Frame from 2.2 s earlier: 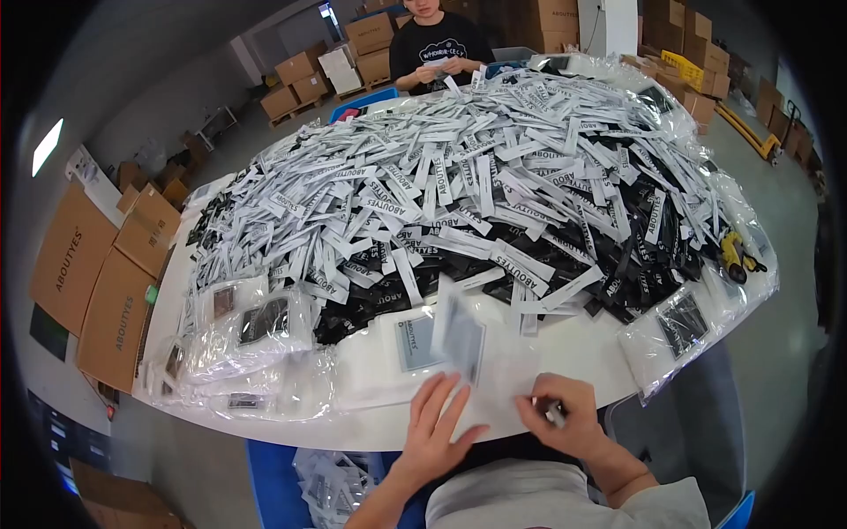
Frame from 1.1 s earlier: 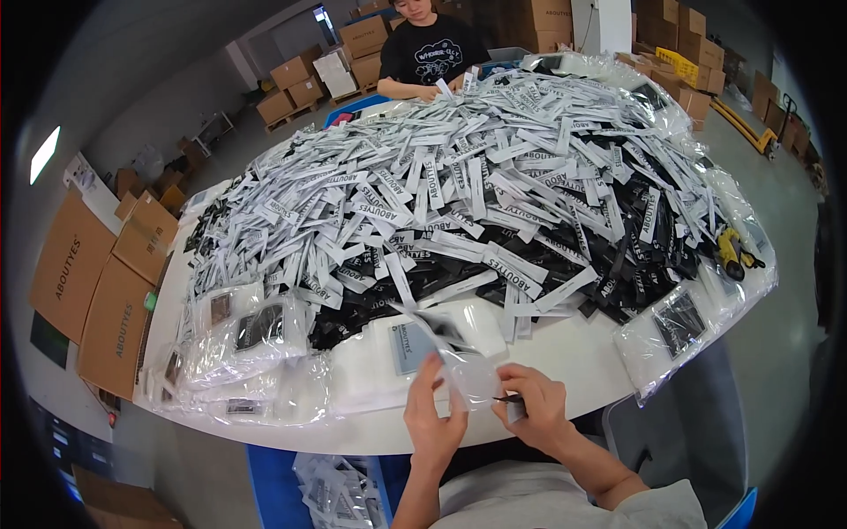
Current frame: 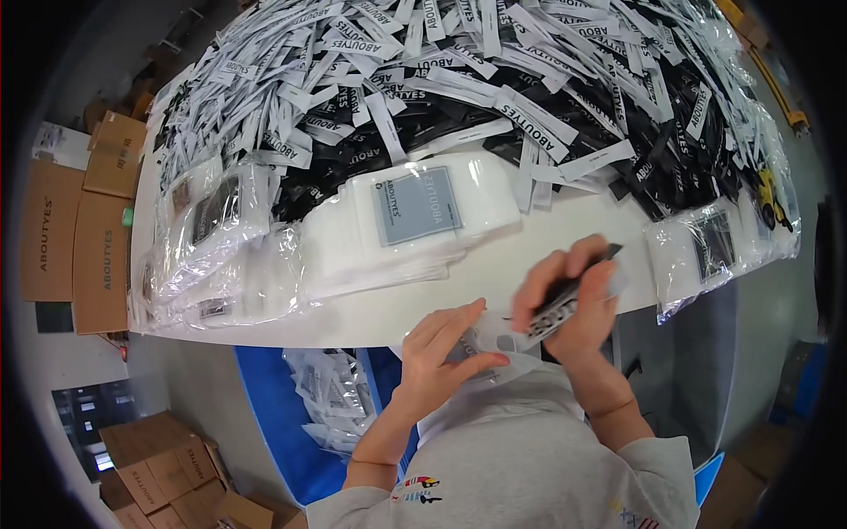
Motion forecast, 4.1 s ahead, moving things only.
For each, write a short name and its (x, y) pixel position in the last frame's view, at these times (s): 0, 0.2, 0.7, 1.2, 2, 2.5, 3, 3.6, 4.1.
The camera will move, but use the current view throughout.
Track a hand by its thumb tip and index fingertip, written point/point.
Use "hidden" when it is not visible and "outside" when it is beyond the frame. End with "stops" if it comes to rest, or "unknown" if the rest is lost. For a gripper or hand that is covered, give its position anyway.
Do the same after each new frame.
frosted plastic bag with grey print: (479, 349) (459, 342) (462, 340) (470, 340) (491, 362) (332, 409) hidden hidden hidden
bunch of black and white labels: (566, 299) (513, 312) (494, 337) (470, 353) (499, 368) hidden hidden hidden hidden
frosted plastic bag with grey print: (416, 205) (416, 205) (416, 205) (416, 205) (416, 205) (416, 205) (408, 208) (472, 261) (563, 222)
bunch of black and white labels: hidden hidden hidden hidden hidden hidden (594, 159) (650, 237) (625, 265)
left hand: (499, 357)/(482, 306) (482, 347)/(449, 294) (493, 357)/(482, 311) (468, 323)/(438, 290) (465, 333)/(469, 324) (316, 388)/(300, 378) (442, 246)/(434, 203) (491, 292)/(492, 266) (553, 304)/(536, 294)
right hand: (609, 262)/(571, 271) (519, 295)/(503, 278) (502, 333)/(484, 320) (520, 328)/(494, 291) (515, 323)/(509, 324) (442, 139)/(428, 126) (556, 161)/(564, 136) (630, 227)/(629, 218) (599, 256)/(595, 253)

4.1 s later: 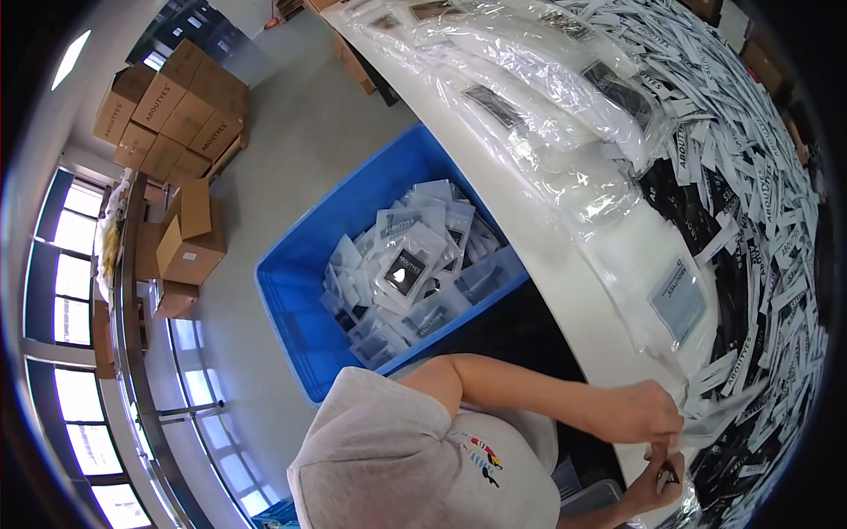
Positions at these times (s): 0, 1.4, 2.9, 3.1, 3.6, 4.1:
frosted plastic bag with grey print: (704, 423) (612, 395) (615, 426) (609, 432) (412, 255) hidden
bunch of black and white labels: (668, 473) (652, 435) (602, 430) (599, 434) hidden hidden
bunch of black and white labels: hidden hidden hidden hidden (721, 409) (735, 455)
left hand: (656, 449)/(659, 433) (598, 416)/(649, 373) (620, 400)/(627, 396) (605, 399)/(612, 396) (433, 242)/(430, 234) (648, 326)/(682, 315)
right hand: (670, 453)/(670, 449) (670, 448)/(677, 398) (620, 430)/(617, 420) (622, 448)/(622, 427) (718, 425)/(732, 412) (724, 442)/(740, 436)

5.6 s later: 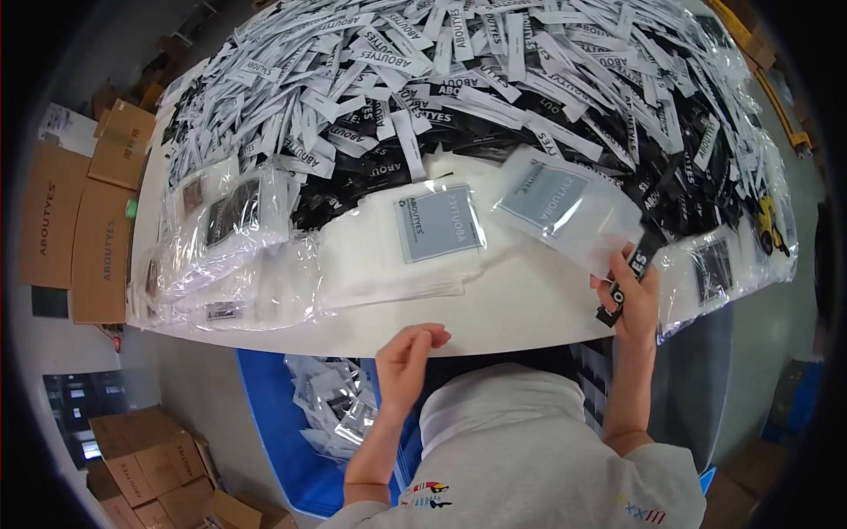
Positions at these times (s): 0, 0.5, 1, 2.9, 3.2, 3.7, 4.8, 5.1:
frosted plastic bag with grey print: (562, 208) (513, 261) (477, 336) (515, 344) (518, 335) (518, 359) hidden hidden
bunch of black and white labels: (627, 280) (537, 324) (552, 398) (514, 355) (518, 355) (526, 367) hidden hidden
bunch of black and white labels: hidden hidden hidden hidden hidden hidden (569, 177) (640, 190)
left hand: (425, 333)/(436, 329) (510, 311)/(509, 280) (506, 412)/(492, 381) (493, 331)/(487, 318) (509, 331)/(505, 318) (481, 334)/(488, 330) (429, 257)/(425, 221) (427, 271)/(440, 235)
right hand: (614, 248)/(609, 256) (537, 325)/(537, 305) (532, 377)/(526, 348) (554, 324)/(530, 298) (529, 327)/(522, 314) (545, 323)/(534, 309) (575, 179)/(571, 164) (611, 186)/(613, 173)

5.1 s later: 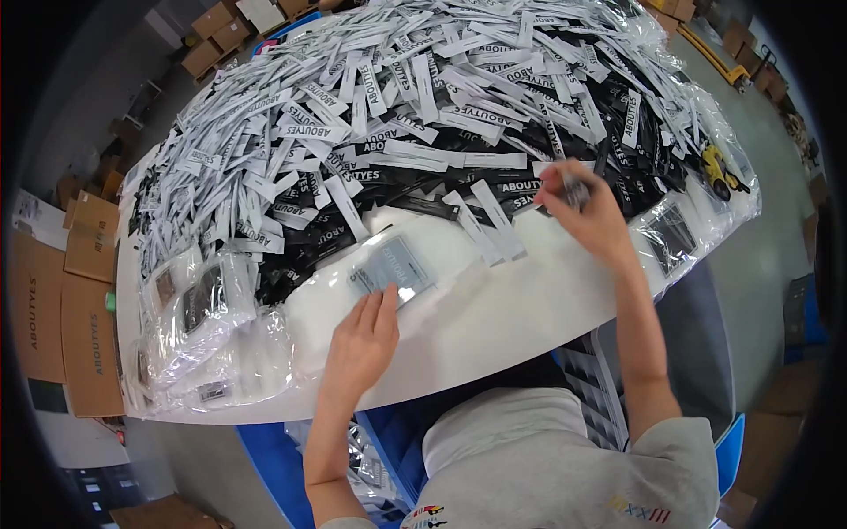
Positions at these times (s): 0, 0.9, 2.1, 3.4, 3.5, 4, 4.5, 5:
frosted plastic bag with grey print: (386, 275) (419, 316) (511, 312) (444, 404) (440, 405) (472, 405) (447, 400) (475, 374)
bunch of black and white labels: (572, 190) (519, 340) (467, 385) (573, 408) (586, 337) (526, 345) (475, 396) (466, 388)
left hand: (388, 321)/(390, 285) (406, 366)/(400, 339) (457, 361)/(428, 334) (440, 426)/(417, 382) (438, 424)/(414, 381) (485, 414)/(459, 370) (470, 417)/(453, 375) (477, 393)/(458, 367)
right hand: (541, 197)/(541, 183) (482, 348)/(487, 351) (464, 354)/(453, 335) (569, 391)/(554, 370) (563, 372)/(553, 338) (563, 314)/(508, 333) (487, 392)/(462, 366) (513, 355)/(492, 345)

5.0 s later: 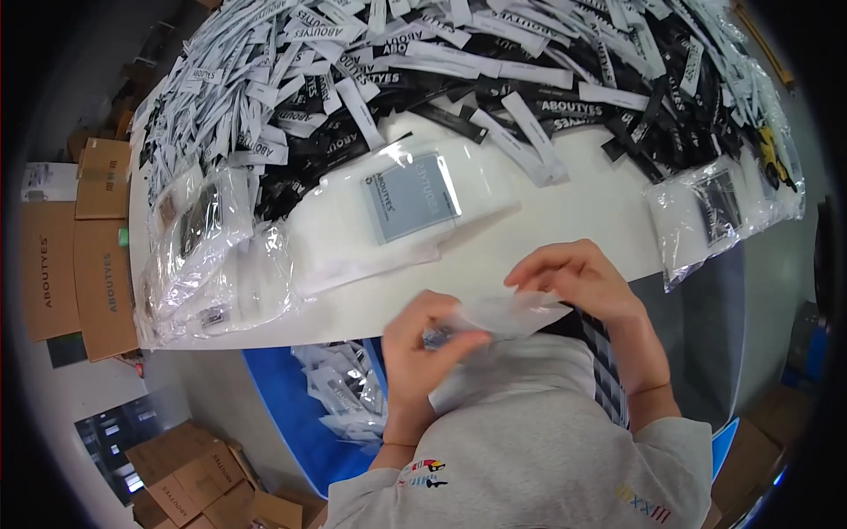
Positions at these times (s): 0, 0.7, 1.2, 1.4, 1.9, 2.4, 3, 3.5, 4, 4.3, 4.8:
frosted plastic bag with grey print: (492, 319) (542, 294) (363, 370) (334, 383) hidden hidden hidden hidden hidden hidden hidden
bunch of black and white labels: (479, 331) (547, 302) hidden hidden hidden hidden hidden hidden hidden hidden hidden
frosted plastic bag with grey print: (412, 197) (412, 197) (412, 197) (412, 197) (407, 193) (410, 198) (421, 220) (447, 290) (459, 310) (469, 329) (472, 333)
bunch of black and white labels: hidden hidden (544, 123) (533, 114) (595, 105) (615, 201) (507, 290) (549, 295) (542, 283) (539, 289) (553, 301)
left hand: (491, 338)/(474, 305) (530, 275)/(533, 261) (343, 352)/(346, 350) (325, 371)/(321, 370) (435, 233)/(428, 190) (397, 258)/(393, 216) (444, 286)/(438, 267) (487, 353)/(453, 317) (508, 344)/(484, 276) (501, 332)/(491, 283) (514, 343)/(486, 277)
right hand: (538, 300)/(515, 284) (566, 270)/(562, 266) (561, 143)/(559, 125) (556, 135)/(547, 116) (581, 134)/(582, 95) (584, 166)/(578, 180) (495, 290)/(491, 277) (516, 307)/(498, 282) (518, 297)/(507, 281) (522, 301)/(509, 278) (604, 262)/(548, 260)

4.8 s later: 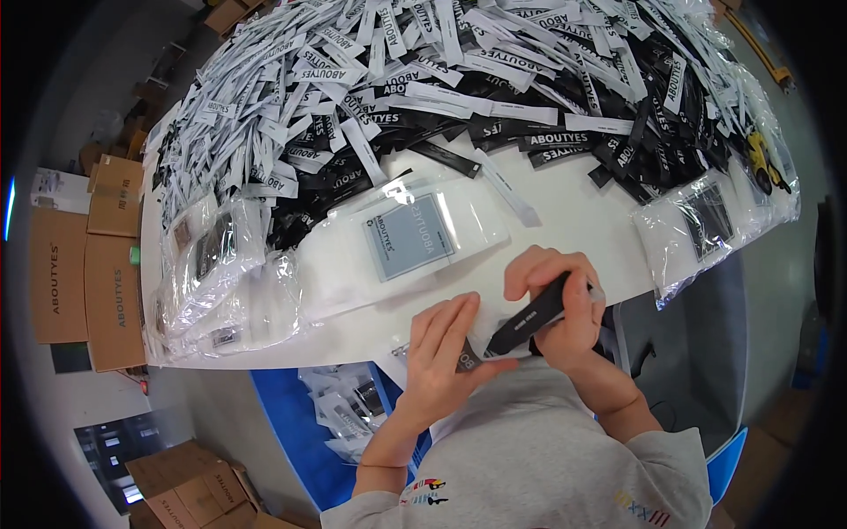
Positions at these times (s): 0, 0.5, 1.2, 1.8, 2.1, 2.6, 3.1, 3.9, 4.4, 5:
frosted plastic bag with grey print: (466, 352) (463, 343) (482, 330) (501, 335) (501, 362) (334, 412) hidden hidden hidden hidden
bunch of black and white labels: (532, 317) (497, 341) (458, 340) (485, 365) (496, 374) (330, 421) hidden hidden hidden hidden
left hand: (507, 361)/(476, 300) (485, 360)/(482, 316) (469, 342)/(443, 297) (487, 334)/(482, 325) (473, 328)/(476, 329) (303, 396)/(301, 389) outside outside outside (464, 434)/(466, 426)
right hand: (577, 279)/(527, 280) (512, 322)/(496, 311) (511, 299)/(493, 288) (501, 343)/(499, 332) (504, 321)/(506, 320) (550, 304)/(532, 300) outside outside outside (586, 415)/(581, 409)

